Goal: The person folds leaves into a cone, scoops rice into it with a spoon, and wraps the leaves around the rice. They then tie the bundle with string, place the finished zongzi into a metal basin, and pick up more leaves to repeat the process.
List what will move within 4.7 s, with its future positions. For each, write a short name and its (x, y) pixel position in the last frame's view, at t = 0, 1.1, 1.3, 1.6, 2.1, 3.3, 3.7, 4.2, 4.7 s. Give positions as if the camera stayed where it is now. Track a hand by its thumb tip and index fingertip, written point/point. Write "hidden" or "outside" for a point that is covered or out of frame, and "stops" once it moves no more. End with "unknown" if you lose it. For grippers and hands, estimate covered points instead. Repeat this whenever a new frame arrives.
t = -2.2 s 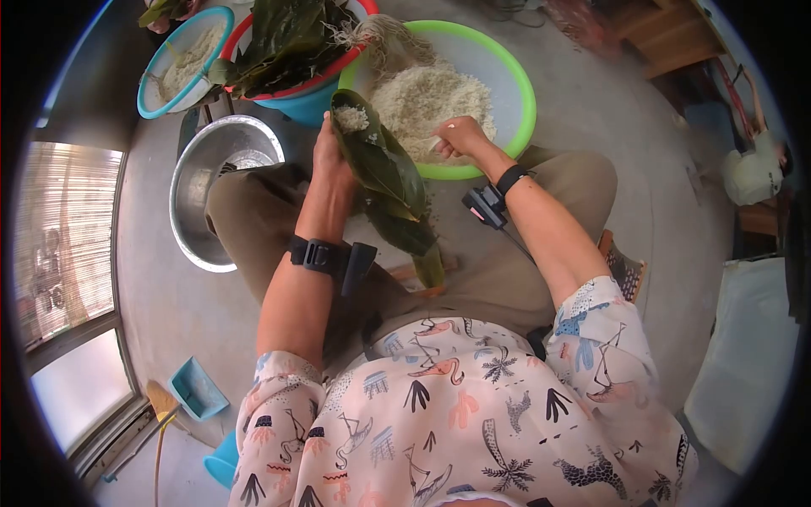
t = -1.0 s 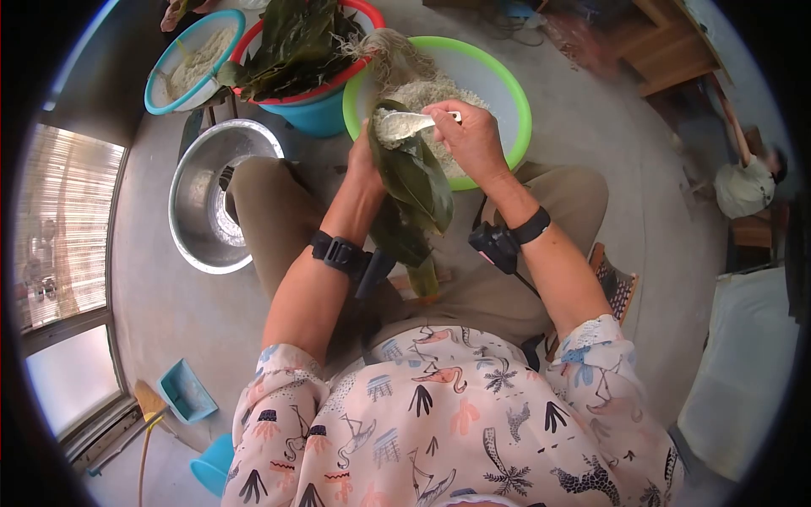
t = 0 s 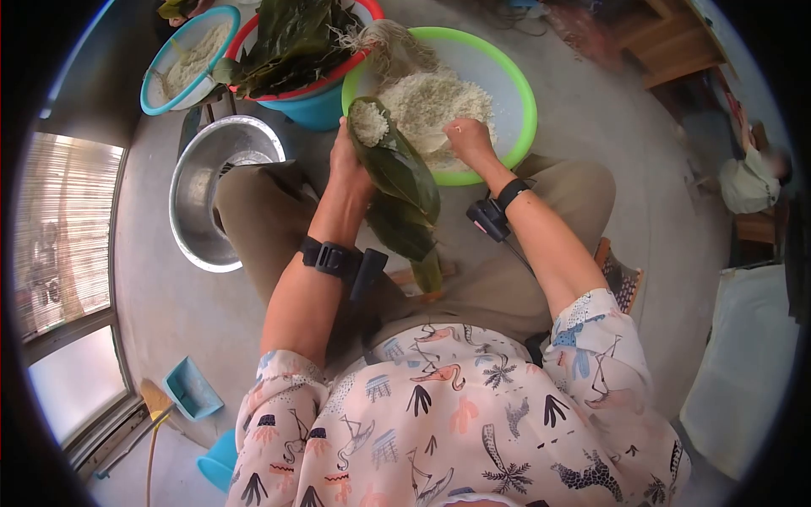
green leaf wrap (zongzi): (390, 158) (405, 158) (406, 156) (407, 160) (406, 158) (383, 155) (401, 158) stops
white plastic spoon: (440, 143) (402, 100) (399, 114) (406, 102) (405, 114) (424, 112) (398, 98) (395, 106) (416, 97)
left hand: (346, 118)/(374, 110) (359, 114)/(388, 104) (361, 112)/(392, 104) (366, 110)/(397, 105) (364, 108)/(389, 105) (334, 119)/(362, 109) (354, 110)/(386, 101) (360, 107)/(390, 104) (361, 106)/(391, 104)
right hand: (448, 127)/(448, 135) (427, 98)/(422, 90) (428, 108)/(419, 107) (435, 98)/(425, 99) (439, 109)/(428, 111) (456, 109)/(444, 107) (433, 98)/(426, 90) (434, 105)/(422, 104) (453, 103)/(442, 100)

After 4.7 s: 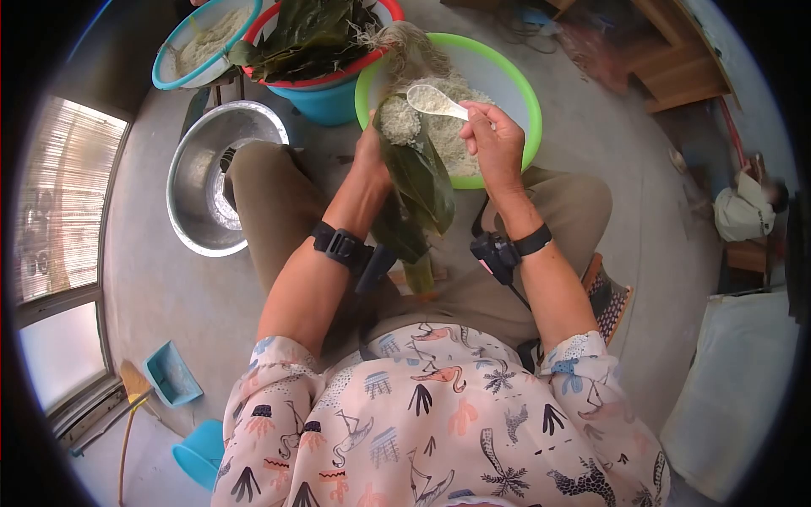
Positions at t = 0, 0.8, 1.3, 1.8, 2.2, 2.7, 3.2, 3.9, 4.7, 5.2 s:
green leaf wrap (zongzi): (413, 162) (411, 158) (407, 160) (410, 161) (410, 163) (420, 165) (420, 168) (421, 161) (420, 152) (437, 120)
white plastic spoon: (437, 103) (465, 118) hidden hidden hidden (444, 159) stops
left hand: (380, 105)/(409, 107) (396, 105)/(418, 106) (403, 110)/(424, 105) (404, 109)/(426, 105) (398, 105)/(424, 104) (394, 111)/(426, 115) (392, 109)/(425, 110) (380, 100)/(421, 110) (398, 100)/(430, 111) (407, 97)/(437, 95)
right hand: (472, 112)/(461, 108) (487, 125)/(482, 114) (459, 138)/(438, 122) (483, 130)/(471, 105) (460, 134)/(452, 110) (446, 136)/(442, 111) (442, 140)/(444, 111) (452, 154)/(444, 123) (442, 170)/(428, 152) (440, 133)/(447, 107)

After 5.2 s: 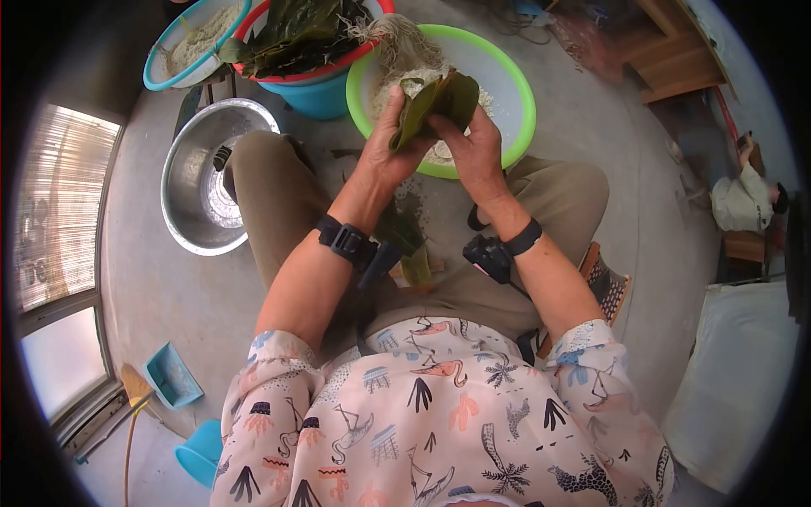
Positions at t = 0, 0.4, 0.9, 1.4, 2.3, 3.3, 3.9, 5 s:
green leaf wrap (zongzi): (431, 109) (432, 84) (420, 76) (408, 78) (421, 83) (412, 76) (413, 85) (435, 87)
left hand: (400, 87)/(430, 84) (406, 86)/(432, 82) (404, 83)/(415, 77) (413, 88)/(422, 83) (413, 84)/(436, 80) (399, 84)/(420, 79) (393, 84)/(413, 79) (413, 83)/(442, 91)
right hand: (434, 122)/(441, 96) (433, 95)/(445, 81) (429, 87)/(447, 69) (420, 94)/(424, 77) (429, 102)/(440, 78) (427, 95)/(429, 73) (434, 108)/(451, 82) (451, 100)/(441, 106)

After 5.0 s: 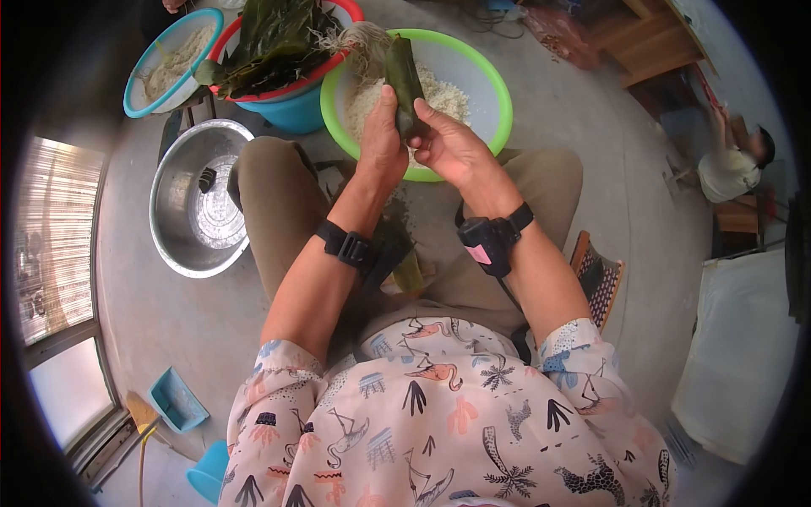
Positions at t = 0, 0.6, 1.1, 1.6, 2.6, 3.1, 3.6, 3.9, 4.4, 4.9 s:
green leaf wrap (zongzi): (404, 91) (421, 87) (433, 87) (433, 94) (424, 74) (418, 85) (417, 88) (423, 92) (414, 108) (414, 114)
left hand: (382, 89)/(412, 94) (409, 90)/(406, 86) (421, 98)/(418, 96) (415, 99)/(411, 101) (407, 79)/(397, 87) (403, 88)/(393, 93) (420, 97)/(400, 98) (415, 95)/(401, 98) (399, 90)/(410, 106) (400, 93)/(417, 107)
right hand: (421, 102)/(412, 109) (429, 102)/(422, 91) (437, 102)/(425, 101) (432, 98)/(428, 101) (427, 83)/(419, 81) (423, 82)/(417, 82) (424, 88)/(422, 91) (426, 91)/(425, 95) (442, 90)/(431, 72) (442, 93)/(437, 84)

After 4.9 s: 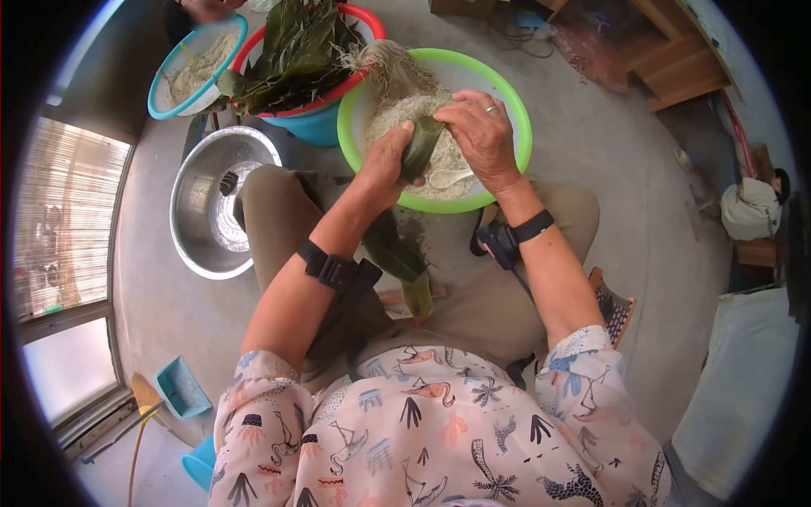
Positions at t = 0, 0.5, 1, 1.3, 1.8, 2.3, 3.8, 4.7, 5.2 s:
green leaf wrap (zongzi): (421, 146) (418, 145) (413, 144) (411, 144) (410, 146) (391, 143) (384, 139) (411, 140) (425, 169)
piece of tying string: hidden hidden hidden hidden hidden hidden (548, 130) (456, 153) (449, 173)
left hand: (408, 124)/(425, 138) (401, 119)/(421, 133) (396, 119)/(417, 130) (394, 118)/(420, 130) (394, 121)/(414, 134) (372, 117)/(394, 133) (369, 113)/(390, 127) (409, 109)/(417, 130) (424, 140)/(409, 157)
right hand: (450, 124)/(444, 116) (438, 138)/(436, 132) (431, 149)/(425, 140) (429, 147)/(420, 136) (432, 152)/(418, 142) (413, 102)/(407, 96) (566, 83)/(559, 81) (464, 154)/(464, 148) (469, 161)/(468, 155)

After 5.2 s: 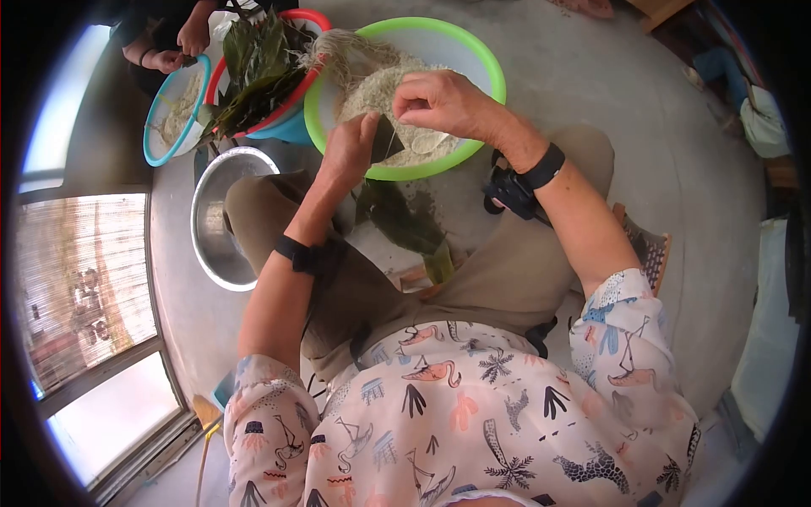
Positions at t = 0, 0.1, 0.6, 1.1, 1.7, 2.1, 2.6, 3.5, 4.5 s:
green leaf wrap (zongzi): (384, 139) (395, 148) (361, 128) (368, 123) (353, 113) (388, 148) (372, 111) (356, 116) (363, 112)
piece of tying string: (393, 137) (397, 140) (366, 130) (370, 123) (369, 114) (402, 144) (375, 107) (373, 118) (368, 116)
left hand: (370, 112)/(367, 133) (387, 123)/(376, 137) (333, 108)/(357, 122) (340, 105)/(352, 118) (336, 112)/(339, 103) (390, 155)/(390, 133) (351, 114)/(354, 111) (355, 128)/(343, 111) (346, 123)/(338, 118)
right hand: (410, 118)/(408, 113) (407, 115)/(408, 109) (381, 126)/(390, 131) (380, 121)/(389, 131) (400, 121)/(404, 127) (410, 123)/(411, 118) (391, 121)/(391, 122) (398, 134)/(404, 132) (389, 142)/(392, 142)

